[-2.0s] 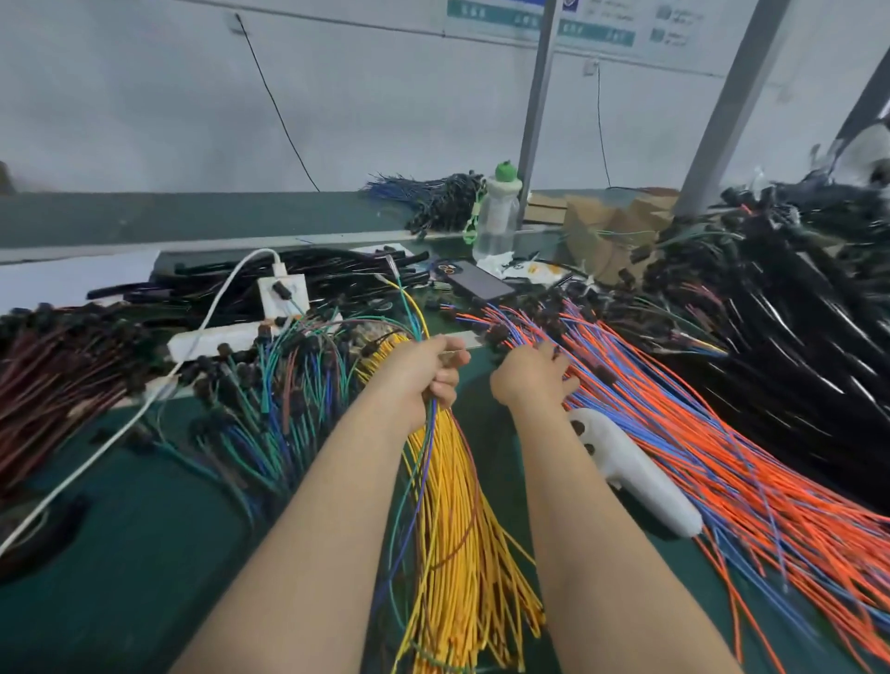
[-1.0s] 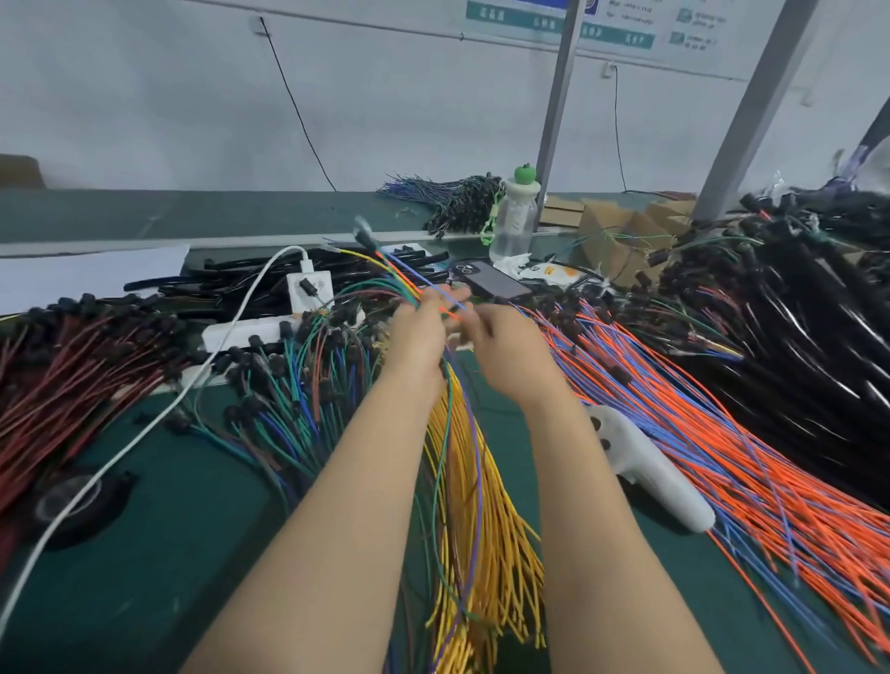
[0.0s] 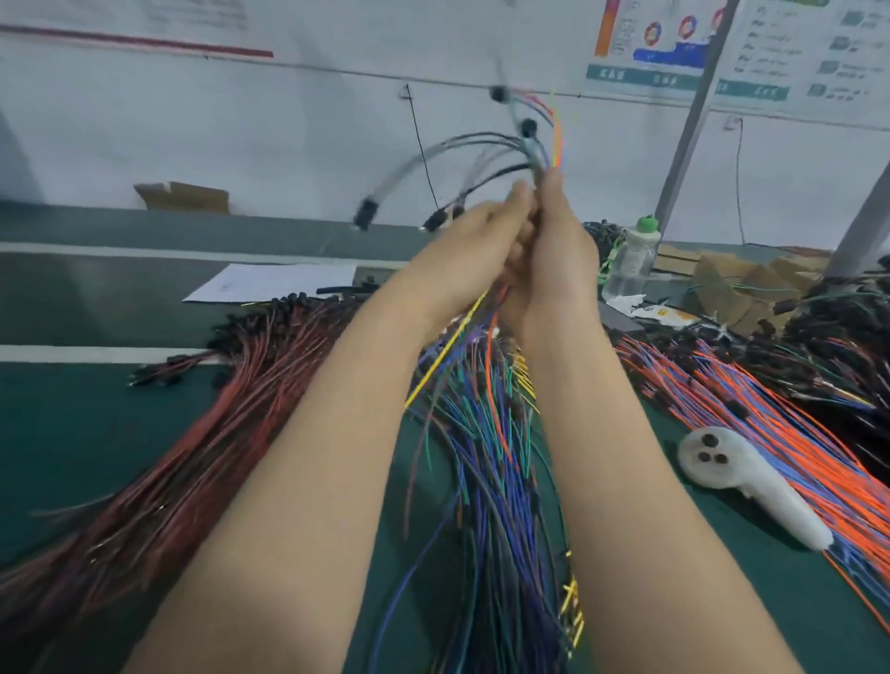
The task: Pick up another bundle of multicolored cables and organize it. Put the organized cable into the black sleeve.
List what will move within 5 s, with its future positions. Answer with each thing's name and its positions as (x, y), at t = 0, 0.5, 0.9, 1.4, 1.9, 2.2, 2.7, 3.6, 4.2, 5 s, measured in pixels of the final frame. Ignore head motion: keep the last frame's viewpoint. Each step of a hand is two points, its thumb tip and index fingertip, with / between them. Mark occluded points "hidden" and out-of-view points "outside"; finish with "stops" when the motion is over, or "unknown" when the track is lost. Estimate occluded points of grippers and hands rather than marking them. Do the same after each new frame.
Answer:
multicolored cable bundle: (528, 229) (592, 352) (604, 349) (595, 357) (596, 365) (607, 361) (625, 358) (638, 325) (668, 295) (634, 356)
black sleeve tube: hidden hidden hidden hidden hidden hidden hidden (491, 292) (494, 241) (431, 387)
left hand: (522, 180)/(539, 236) (522, 361)/(523, 400) (516, 390)/(522, 421) (465, 396)/(493, 402) (484, 398)/(499, 409) (498, 419)/(502, 421) (504, 382)/(512, 379) (503, 315)/(494, 292) (572, 199)/(546, 232) (491, 365)/(486, 385)
right hand: (545, 170)/(527, 211) (577, 292)/(565, 322) (572, 322)/(552, 353) (563, 326)/(543, 353) (564, 340)/(533, 368) (567, 335)/(543, 365) (584, 325)/(564, 345) (606, 313)/(580, 304) (638, 260)/(588, 255) (531, 355)/(530, 368)

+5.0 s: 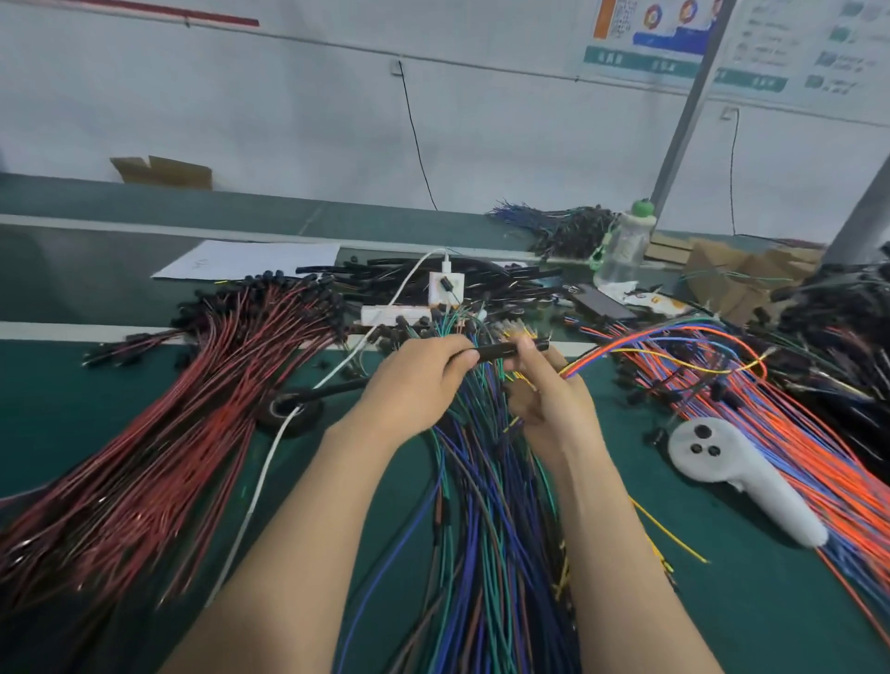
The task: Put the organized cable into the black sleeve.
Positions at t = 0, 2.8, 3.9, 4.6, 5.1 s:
multicolored cable bundle: (629, 341) (655, 422) (652, 415) stops
black sleeve tube: (410, 371) (358, 380) (361, 385) (364, 395) (370, 400)
left hand: (474, 349)/(470, 370) (476, 369)/(481, 374) (483, 371)/(490, 377) (487, 378)/(499, 382) (491, 377)/(502, 382)
right hand: (518, 339)/(516, 353) (615, 370)/(587, 367) (642, 368)/(600, 368) stops

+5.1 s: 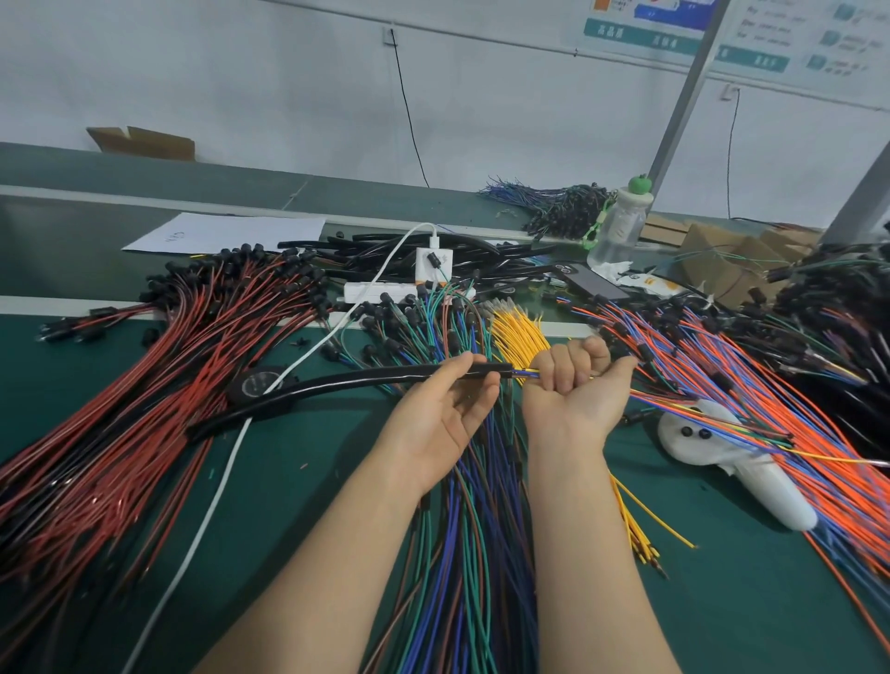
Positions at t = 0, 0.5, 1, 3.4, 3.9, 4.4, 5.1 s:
multicolored cable bundle: (637, 395) (635, 393) (578, 364) (363, 330) (330, 327) (387, 337) outside
black sleeve tube: (348, 378) (348, 375) (337, 375) (348, 330) (301, 330) (379, 339) outside
left hand: (476, 355)/(487, 361) (479, 355)/(491, 360) (483, 347)/(502, 343) (406, 304)/(435, 308) (401, 294)/(425, 319) (470, 349)/(460, 385) outside
right hand: (628, 349)/(591, 347) (629, 345)/(589, 344) (559, 315)/(488, 315) (556, 336)/(505, 308) unknown

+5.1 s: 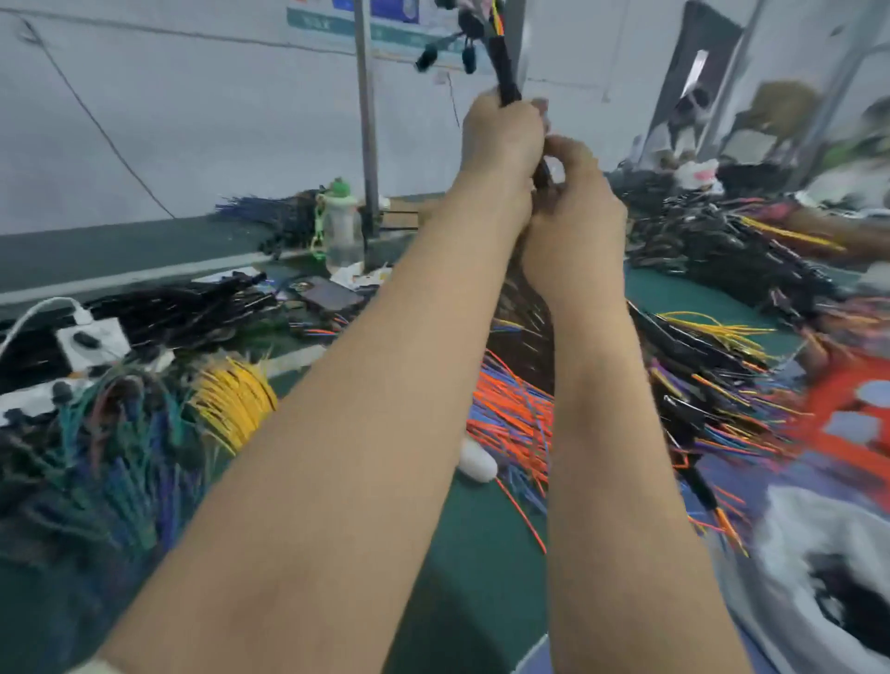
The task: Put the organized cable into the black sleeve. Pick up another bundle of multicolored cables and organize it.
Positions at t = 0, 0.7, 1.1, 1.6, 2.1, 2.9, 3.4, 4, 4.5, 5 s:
multicolored cable bundle: hidden hidden hidden hidden (105, 472) outside (106, 549) (110, 551) (114, 550) (115, 559)
left hand: (512, 137)/(535, 122) (435, 261)/(448, 263) (66, 417)/(84, 409) (52, 520)/(2, 604) (80, 432)/(139, 465) (38, 396)/(51, 401) (115, 483)/(133, 487) (125, 487)/(151, 493) (125, 488)/(145, 494) (123, 486)/(159, 491)
right hand: (546, 203)/(544, 134) (449, 268)/(452, 250) (134, 465)/(183, 452) (153, 441)/(155, 458) (80, 402)/(92, 424) (143, 416)/(120, 453) (125, 455)/(124, 475) (128, 453)/(126, 480) (141, 456)/(139, 447) (143, 456)/(146, 480)

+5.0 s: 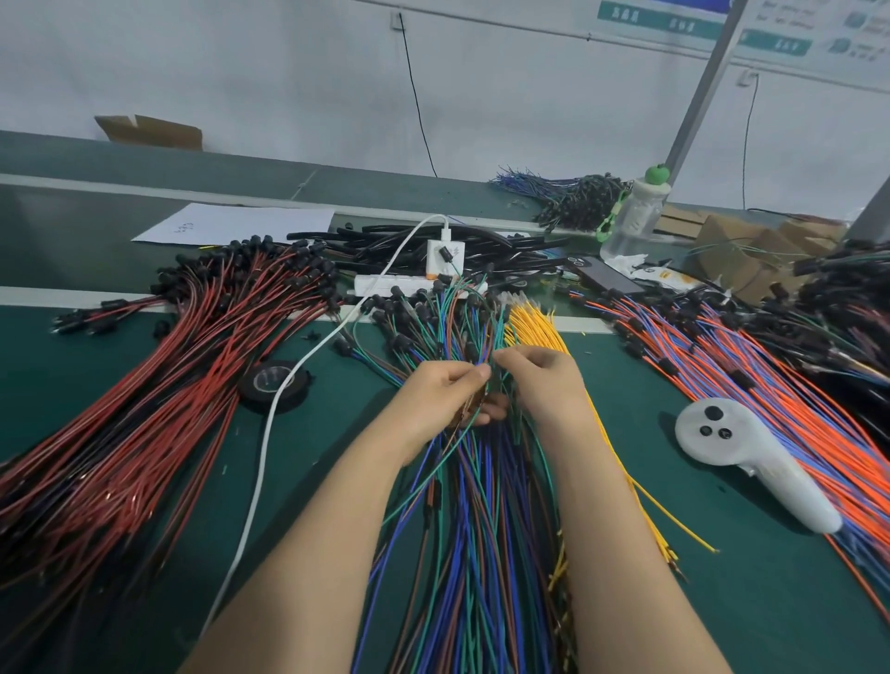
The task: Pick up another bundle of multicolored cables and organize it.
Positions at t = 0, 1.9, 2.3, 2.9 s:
multicolored cable bundle: (462, 420) hidden hidden (113, 269)

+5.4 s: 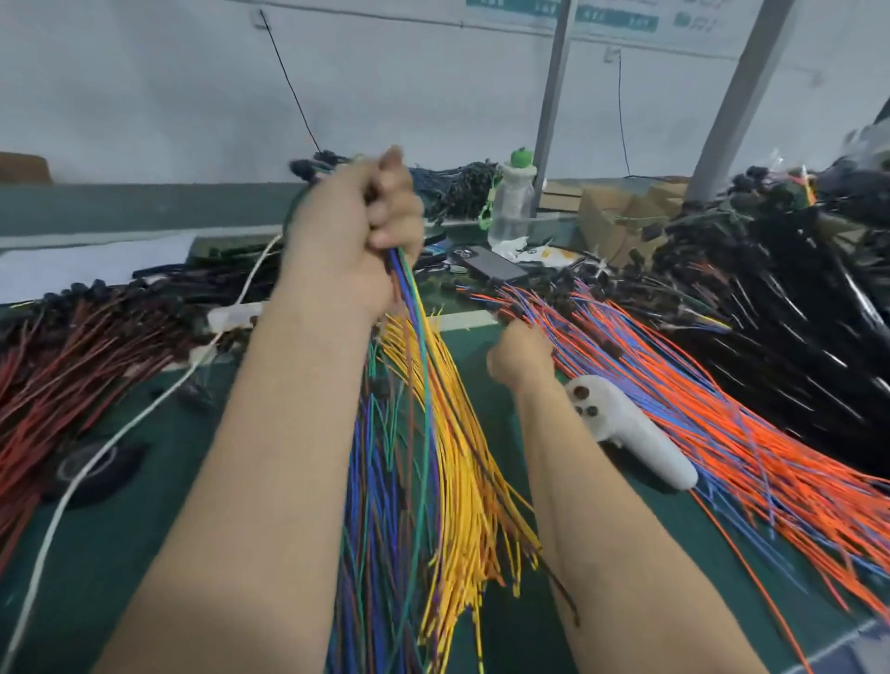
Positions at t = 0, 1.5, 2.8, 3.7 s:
multicolored cable bundle: (413, 306) (316, 304) (436, 303) (471, 347)
left hand: (395, 177)/(394, 164) (268, 189)/(291, 193) (340, 355)/(339, 405) (325, 359)/(329, 361)
right hand: (497, 349)/(511, 333) (297, 277)/(307, 335) (415, 262)/(393, 313) (462, 297)/(438, 322)

